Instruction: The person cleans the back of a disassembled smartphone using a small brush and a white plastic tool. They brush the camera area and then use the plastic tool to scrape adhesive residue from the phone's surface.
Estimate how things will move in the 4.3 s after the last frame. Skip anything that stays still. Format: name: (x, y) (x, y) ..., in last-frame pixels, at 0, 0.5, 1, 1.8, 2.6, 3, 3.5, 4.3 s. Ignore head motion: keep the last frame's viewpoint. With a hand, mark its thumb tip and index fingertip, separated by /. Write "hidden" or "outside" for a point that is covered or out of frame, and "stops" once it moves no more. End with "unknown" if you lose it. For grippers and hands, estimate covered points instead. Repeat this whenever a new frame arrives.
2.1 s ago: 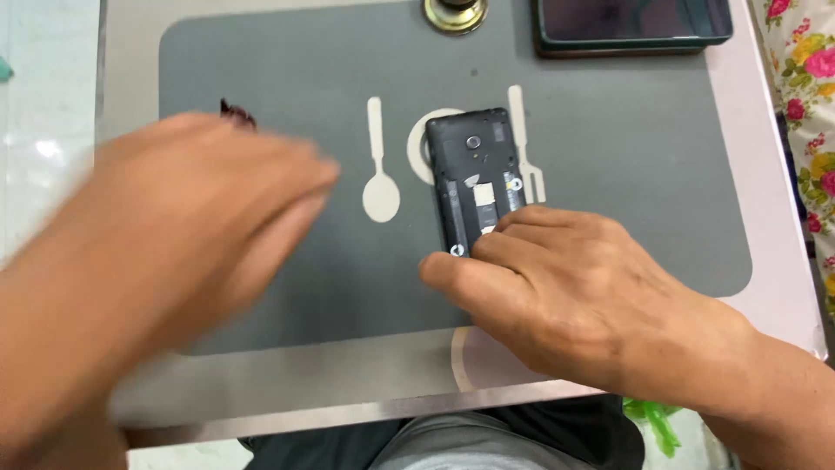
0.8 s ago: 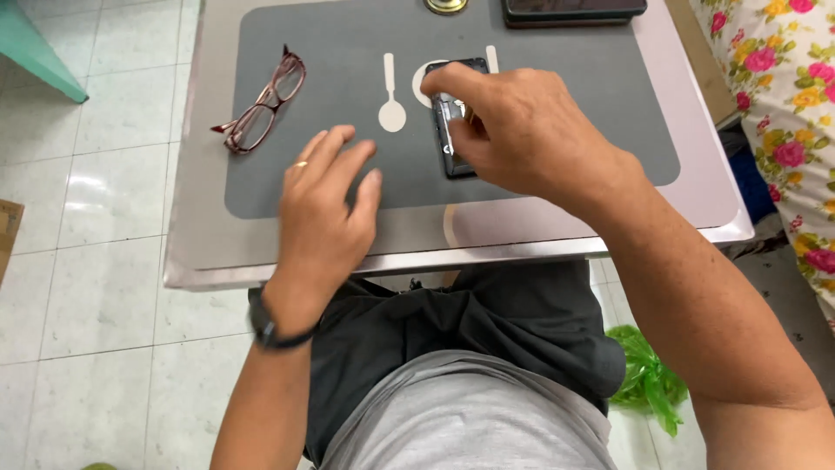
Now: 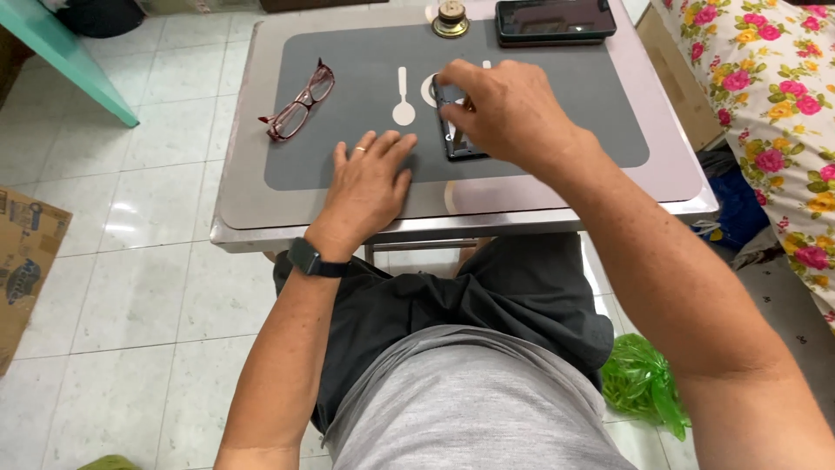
black smartphone with back cover removed: (461, 115) (461, 115) (461, 115) (461, 115) (439, 99) (444, 93) (444, 114) (438, 109)
small brass-colored tool: (465, 104) (456, 95) (467, 89) (465, 104) (428, 81) (426, 81) (427, 90) (423, 98)
left hand: (404, 171)/(413, 140) (413, 103)/(415, 74) (469, 89)/(480, 72) (456, 122)/(486, 71) (430, 100)/(444, 54) (422, 104)/(442, 49) (426, 108)/(445, 58) (438, 102)/(446, 70)
right hand: (449, 107)/(447, 83) (436, 107)/(426, 57) (458, 115)/(453, 46) (489, 96)/(488, 51) (446, 148)/(459, 96) (446, 144)/(456, 108) (443, 81)/(448, 57) (417, 108)/(408, 78)

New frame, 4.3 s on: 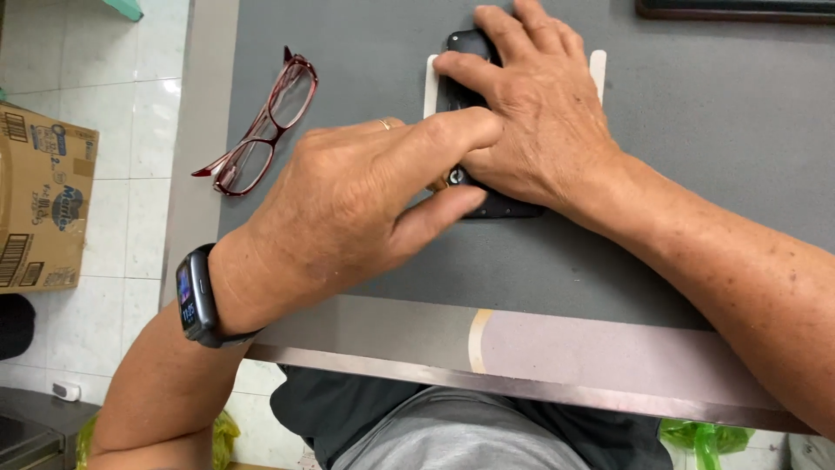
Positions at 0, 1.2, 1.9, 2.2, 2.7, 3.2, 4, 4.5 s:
black smartphone with back cover removed: (485, 124) (505, 116) stops
left hand: (470, 181)/(490, 140) (440, 188)/(496, 149) (471, 167)/(471, 117) (425, 158)/(478, 149) (435, 156)/(466, 163) (463, 143)/(473, 155) (424, 177)/(496, 163) (463, 139)/(461, 152)
right hand: (447, 130)/(437, 67) (505, 46)/(525, 37) (505, 52)/(529, 45) (507, 51)/(532, 50) (506, 48)/(530, 44) stops

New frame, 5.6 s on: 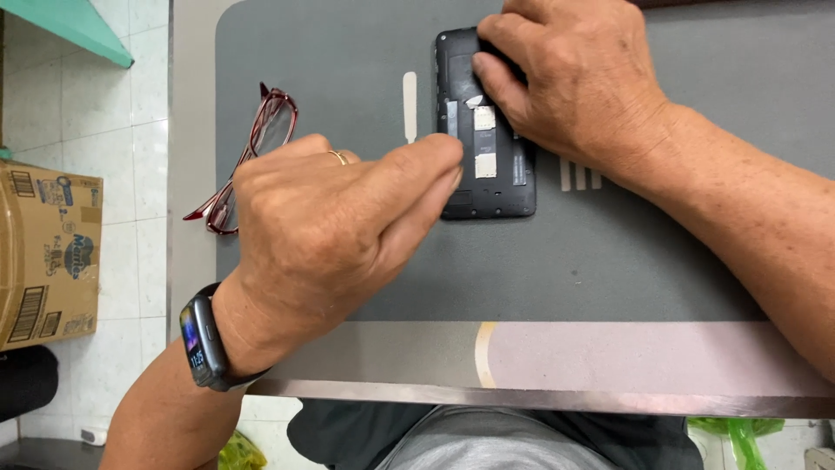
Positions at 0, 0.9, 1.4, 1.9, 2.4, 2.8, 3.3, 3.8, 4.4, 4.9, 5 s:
left hand: (442, 147)/(440, 168) (458, 172)/(455, 149) (467, 178)/(457, 143) (426, 165)/(473, 159) (472, 187)/(473, 140) (453, 178)/(470, 161) (449, 177)/(475, 120) (438, 184)/(474, 137) (451, 184)/(461, 135) (455, 199)/(488, 160) (462, 182)/(461, 140)

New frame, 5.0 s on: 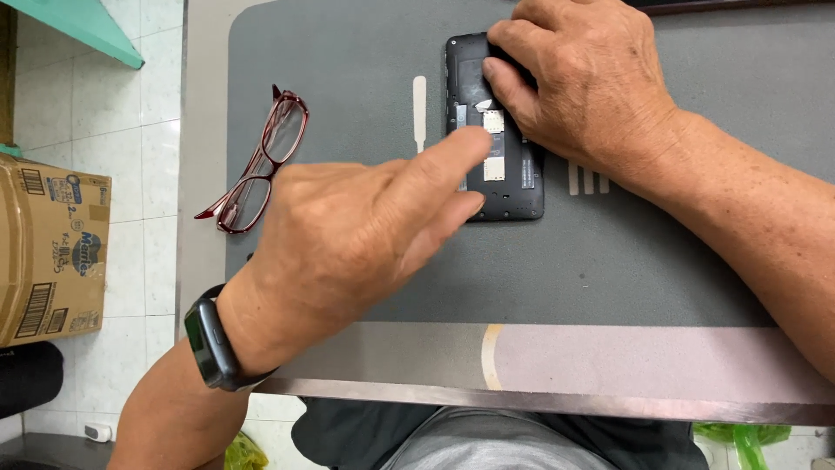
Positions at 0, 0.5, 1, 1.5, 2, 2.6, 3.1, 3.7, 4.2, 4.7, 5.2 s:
left hand: (471, 184)/(472, 143) (434, 217)/(512, 209) (520, 270)/(478, 135) (420, 142)/(447, 159) (442, 164)/(461, 184) (453, 176)/(470, 157) (459, 182)/(465, 148) (458, 175)/(456, 162) (460, 195)/(482, 171) (429, 206)/(493, 178) (419, 190)/(462, 143)

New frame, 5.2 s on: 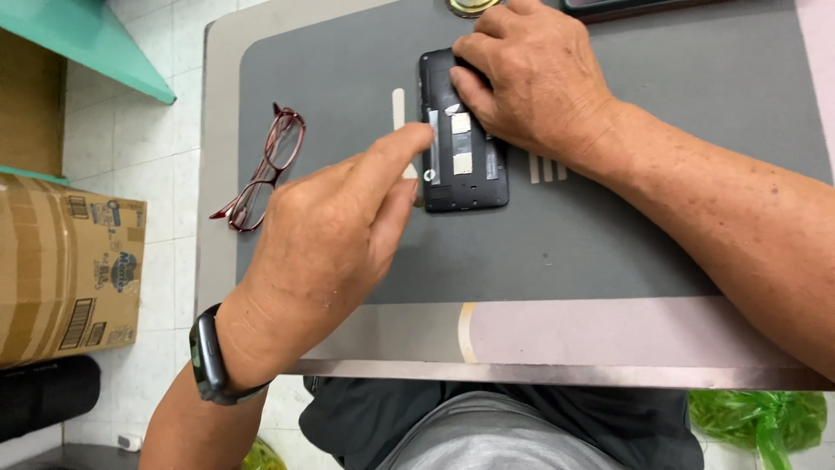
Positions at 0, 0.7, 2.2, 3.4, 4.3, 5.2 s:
small brass-colored tool: (417, 200) (419, 203) (421, 202) (438, 203) hidden hidden
left hand: (391, 180)/(421, 137) (407, 178)/(416, 154) (400, 179)/(428, 153) (414, 192)/(447, 151) (449, 166)/(437, 151) (459, 173)/(476, 137)

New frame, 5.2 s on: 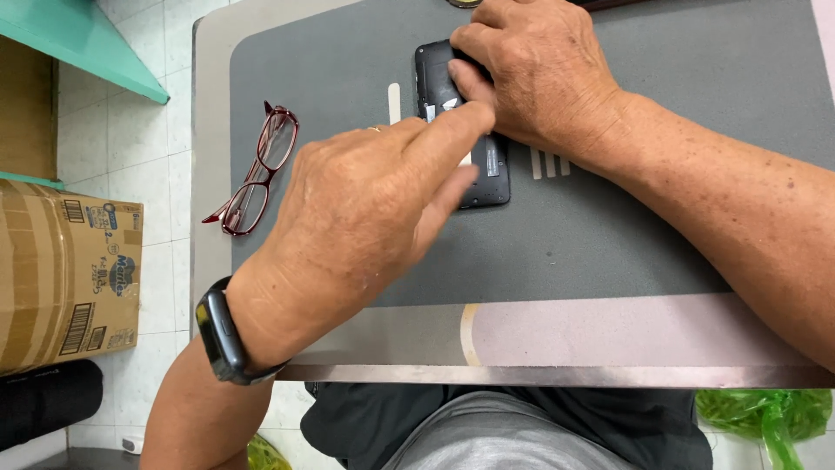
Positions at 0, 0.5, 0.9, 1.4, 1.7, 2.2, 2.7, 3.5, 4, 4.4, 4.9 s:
left hand: (457, 168)/(473, 130) (469, 173)/(483, 130) (473, 159)/(471, 136) (453, 175)/(484, 121) (466, 182)/(486, 105) (463, 192)/(489, 143) (467, 188)/(490, 104) (475, 213)/(481, 95) (448, 194)/(487, 100) (453, 196)/(500, 134) (474, 167)/(460, 114)

